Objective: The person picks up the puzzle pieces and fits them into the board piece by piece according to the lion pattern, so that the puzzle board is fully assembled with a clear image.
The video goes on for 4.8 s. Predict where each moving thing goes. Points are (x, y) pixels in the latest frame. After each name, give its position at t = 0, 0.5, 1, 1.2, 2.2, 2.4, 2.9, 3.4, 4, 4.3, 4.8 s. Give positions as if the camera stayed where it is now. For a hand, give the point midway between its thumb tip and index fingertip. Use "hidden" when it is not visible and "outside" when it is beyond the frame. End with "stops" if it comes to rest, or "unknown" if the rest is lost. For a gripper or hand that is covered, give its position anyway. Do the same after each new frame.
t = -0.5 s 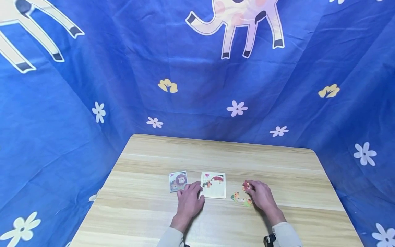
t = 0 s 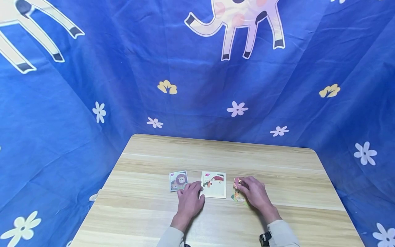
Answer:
red and orange lion mane puzzle piece: (238, 183) (230, 183) (223, 183) (222, 183) (213, 183) stops
right hand: (228, 183) (220, 183) (214, 183) (212, 184) (204, 184) (204, 184) (202, 185) (202, 184) (212, 182) (219, 184) (227, 185)

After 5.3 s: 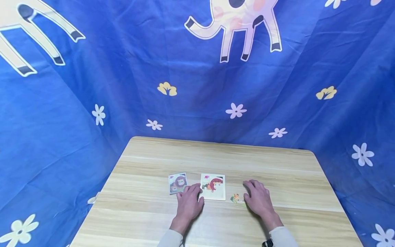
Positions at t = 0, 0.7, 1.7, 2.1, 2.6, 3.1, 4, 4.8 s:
yellow lion face puzzle piece: hidden (257, 190) (256, 194) (255, 194) (251, 194) (240, 191) (226, 191) (220, 190)
right hand: (234, 188) (248, 190) (247, 195) (245, 196) (240, 195) (229, 191) (215, 190) (211, 190)

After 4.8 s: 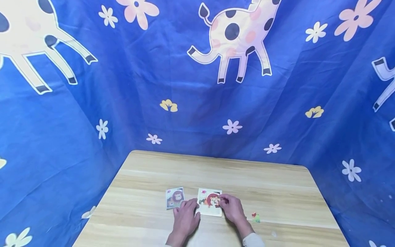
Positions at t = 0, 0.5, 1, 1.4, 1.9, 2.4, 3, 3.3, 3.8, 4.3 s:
right hand: (208, 201) (207, 199) (204, 198) (205, 199) (204, 201) (207, 202) (219, 208) (221, 210) stops

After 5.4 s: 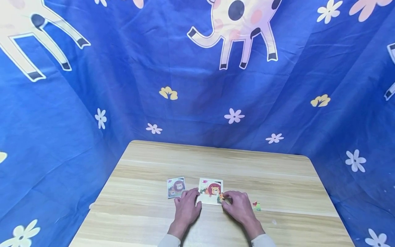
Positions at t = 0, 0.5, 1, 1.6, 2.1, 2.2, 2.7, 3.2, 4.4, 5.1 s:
orange and dark green puzzle piece: (221, 198) (214, 198) (208, 197) (205, 194) stops
right hand: (212, 200) (205, 201) (199, 201) (195, 200) (195, 200) (195, 201) (194, 198) (194, 198) (211, 198) (227, 205)

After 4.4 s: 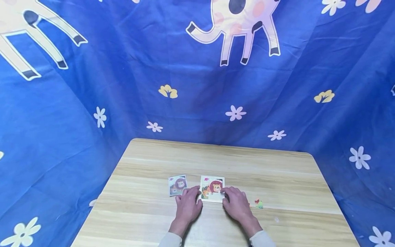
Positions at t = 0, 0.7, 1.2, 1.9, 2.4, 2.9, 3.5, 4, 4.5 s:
light green, white and orange puzzle piece: (246, 205) (246, 205) (246, 205) (243, 203) (235, 198) (226, 196) (217, 194) (212, 194) (211, 194)
right hand: (212, 196) (229, 203) (234, 205) (235, 205) (227, 200) (218, 196) (209, 194) (205, 194) (203, 194)

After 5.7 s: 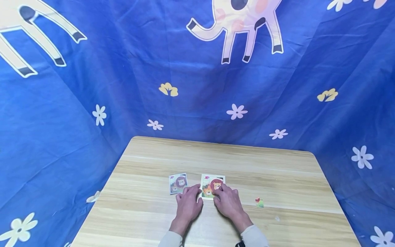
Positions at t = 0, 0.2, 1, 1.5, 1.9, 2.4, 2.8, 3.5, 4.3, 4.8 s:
green puzzle piece with red tip: (260, 203) (260, 203) (260, 203) (260, 203) (259, 203) (259, 203) (259, 203) (256, 205) (245, 198) (231, 196)
right hand: (203, 196) (203, 197) (210, 197) (223, 200) (233, 201) (245, 202) (249, 202) (244, 203) (234, 198) (221, 196)

